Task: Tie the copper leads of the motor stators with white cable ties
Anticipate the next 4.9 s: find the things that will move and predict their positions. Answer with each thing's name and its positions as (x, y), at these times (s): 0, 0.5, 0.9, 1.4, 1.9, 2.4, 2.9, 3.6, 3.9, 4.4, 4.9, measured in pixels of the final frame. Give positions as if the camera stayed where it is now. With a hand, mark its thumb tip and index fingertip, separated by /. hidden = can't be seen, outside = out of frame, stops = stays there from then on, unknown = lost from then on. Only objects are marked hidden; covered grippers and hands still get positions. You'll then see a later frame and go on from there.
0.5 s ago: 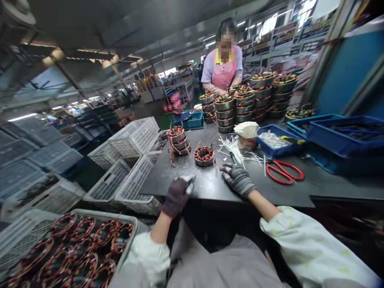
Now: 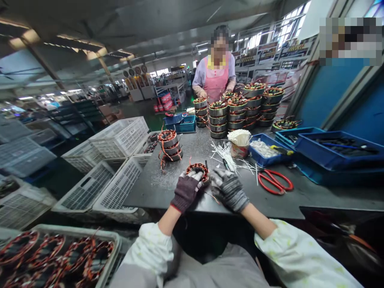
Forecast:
copper-wound motor stator: (197, 174) (201, 186) (199, 182) (200, 180) (199, 174) (203, 178) stops
cup of white cable ties: (239, 143) (239, 143) (239, 143) (238, 140) (230, 146) (234, 147) stops
white cable tie: hidden hidden hidden hidden hidden hidden (220, 192) (212, 187) (211, 188) (211, 189) (211, 192)
black insulating sleeve: hidden (216, 177) (212, 173) (208, 169) (206, 163) (207, 167) stops
left hand: (200, 182)/(202, 174) (185, 194)/(187, 189) (199, 194)/(201, 182) (201, 191)/(206, 185) (201, 184)/(205, 179) (204, 189)/(207, 183) (205, 191)/(208, 185) (207, 185)/(209, 182) (207, 189)/(210, 184) (207, 189)/(210, 185) (209, 193)/(212, 188)
right hand: (213, 185)/(208, 176) (232, 173)/(234, 166) (198, 194)/(198, 192) (235, 147)/(235, 145) (234, 152)/(232, 151) unknown

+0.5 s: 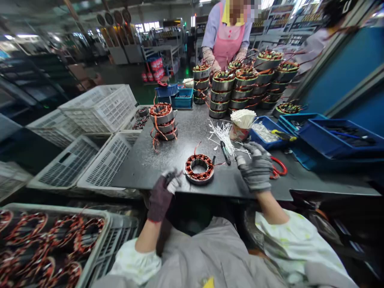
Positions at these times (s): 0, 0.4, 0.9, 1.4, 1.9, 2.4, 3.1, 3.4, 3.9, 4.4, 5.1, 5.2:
copper-wound motor stator: (199, 169) (197, 165) (197, 162) (197, 156) (201, 161) stops
cup of white cable ties: (242, 125) (242, 125) (240, 120) (232, 127) (236, 129) stops
white cable tie: hidden hidden hidden hidden hidden (220, 176) (211, 170) (209, 172) (209, 173) (209, 176) (213, 168) (209, 168)
black insulating sleeve: (214, 160) (210, 156) (206, 151) (204, 144) (206, 148) stops
left hand: (181, 177)/(183, 172) (196, 177)/(199, 165) (198, 174)/(204, 168) (198, 166)/(203, 161) (201, 172)/(205, 166) (203, 174)/(205, 168) (206, 168)/(207, 165) (205, 172)/(208, 167) (205, 173)/(208, 168) (207, 177)/(210, 171) (204, 175)/(205, 170) (203, 175)/(203, 172)
right hand: (233, 156)/(234, 150) (195, 178)/(195, 174) (237, 129)/(236, 126) (236, 134)/(233, 133) unknown

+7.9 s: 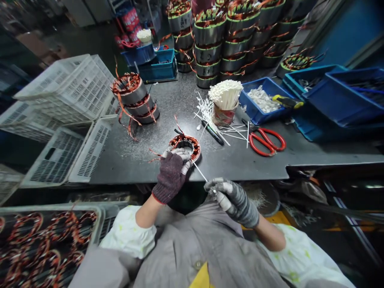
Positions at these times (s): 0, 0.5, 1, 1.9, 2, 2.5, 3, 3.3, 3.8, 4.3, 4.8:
white cable tie: (202, 132) (202, 133) (204, 133) (204, 130) (204, 131) hidden hidden hidden (171, 116) (177, 118) (177, 119)
white cable tie: (200, 172) (194, 167) (195, 162) (213, 170) (212, 170) (206, 149) (211, 141) (208, 139) (196, 127) (196, 132) (197, 133)
black insulating sleeve: (178, 132) (177, 133) (177, 133) (177, 132) (176, 133) (176, 133) (172, 137) (172, 138) (165, 142) (158, 147) (160, 147)
left hand: (188, 163)/(190, 159) (186, 159)/(185, 151) (190, 163)/(195, 157) (193, 162)/(194, 157) (193, 163)/(194, 156) (180, 168)/(185, 158) (179, 171)/(187, 163) (183, 171)/(187, 165) (187, 167)/(191, 162) (183, 169)/(189, 159) (185, 166)/(188, 160)
right hand: (217, 193)/(210, 194) (201, 169)/(197, 168) (196, 161)/(195, 162) (229, 144)/(220, 142) (208, 158)/(203, 152) (197, 153)/(188, 145) (189, 158)/(190, 160) (187, 157)/(188, 160) (230, 96)/(233, 96) (215, 198)/(203, 200) (208, 185)/(199, 190)

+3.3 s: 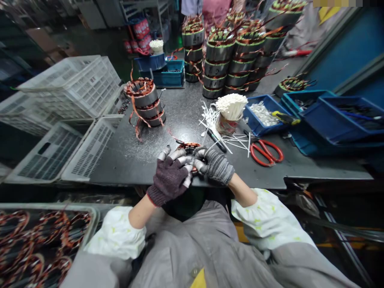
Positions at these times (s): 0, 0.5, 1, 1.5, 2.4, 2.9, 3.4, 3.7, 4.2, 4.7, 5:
white cable tie: hidden (178, 123) (184, 123) (183, 124) (182, 119) (180, 120) (183, 124) (186, 125) (187, 121) (187, 124) (195, 125)
white cable tie: (213, 146) (204, 133) (203, 138) (205, 139) (207, 135) (208, 132) (205, 136) (201, 139) (201, 139) (201, 140) (209, 140)
white cable tie: hidden hidden (201, 177) (203, 173) (204, 176) (195, 169) (197, 166) (196, 168) (196, 167) (195, 167) (198, 175)
black insulating sleeve: (179, 142) (172, 145) (165, 149) (167, 150) (168, 149) (169, 148) (166, 149) (165, 150) (166, 149) (166, 150) (170, 150)
left hand: (187, 175)/(192, 169) (192, 171)/(197, 166) (187, 172)/(193, 163) (190, 170)/(193, 164) (190, 169)/(192, 164) (188, 169)/(189, 157) (190, 163)/(188, 155) (191, 166)/(193, 162) (194, 172)/(197, 165) (189, 170)/(191, 164) (191, 173)/(193, 170)
right hand: (192, 161)/(192, 164) (235, 108)/(237, 108) (221, 201)/(208, 204) (213, 189)/(204, 193) (212, 190)/(206, 197) (201, 178)/(192, 182) (197, 169)/(198, 169) (199, 169)/(201, 172) (196, 171)/(195, 171) (196, 166)/(195, 170) (204, 169)/(201, 176)

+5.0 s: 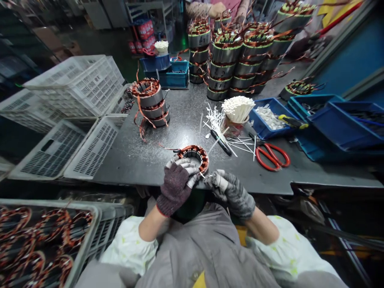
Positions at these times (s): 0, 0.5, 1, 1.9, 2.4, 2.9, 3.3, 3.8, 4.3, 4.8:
copper-wound motor stator: (193, 161) (200, 164) (200, 161) (199, 161) (197, 160) (197, 161) (194, 162) (135, 144) (127, 143) (127, 143)
copper-wound motor stator: (147, 90) (147, 90) (147, 90) (147, 90) (147, 90) (147, 90) (147, 90) (147, 90) (146, 91) (167, 135)
red-handled scissors: (269, 154) (263, 150) (269, 154) (231, 173) (230, 167) (231, 177) (266, 153) (284, 147) stops
white cable tie: (200, 126) (211, 138) (211, 138) (210, 139) (207, 138) (194, 122) (184, 109) stops
white cable tie: (216, 141) (227, 147) (233, 151) (217, 168) (215, 174) (218, 182) (218, 182) hidden hidden hidden
white cable tie: (204, 177) (205, 163) (203, 159) (198, 157) (198, 159) (197, 157) hidden hidden hidden hidden
black insulating sleeve: (176, 150) (185, 150) (188, 143) (187, 142) (184, 144) (184, 145) (181, 145) hidden hidden hidden
left hand: (197, 174)/(199, 171) (204, 174)/(203, 175) (200, 170)/(200, 168) (195, 170)/(196, 169) (195, 172)/(196, 170) (183, 165)/(188, 160) (207, 176)/(205, 159) (150, 150)/(141, 143) (155, 98)/(147, 86) (182, 145)/(173, 138)
right hand: (210, 170)/(207, 178) (257, 142)/(259, 144) (269, 158)/(274, 151) (217, 178)/(221, 162) (225, 167)/(229, 160) (219, 184)/(223, 175) (260, 152)/(263, 155) (200, 167)/(197, 150) (206, 178)/(198, 170) (209, 172)/(203, 161)

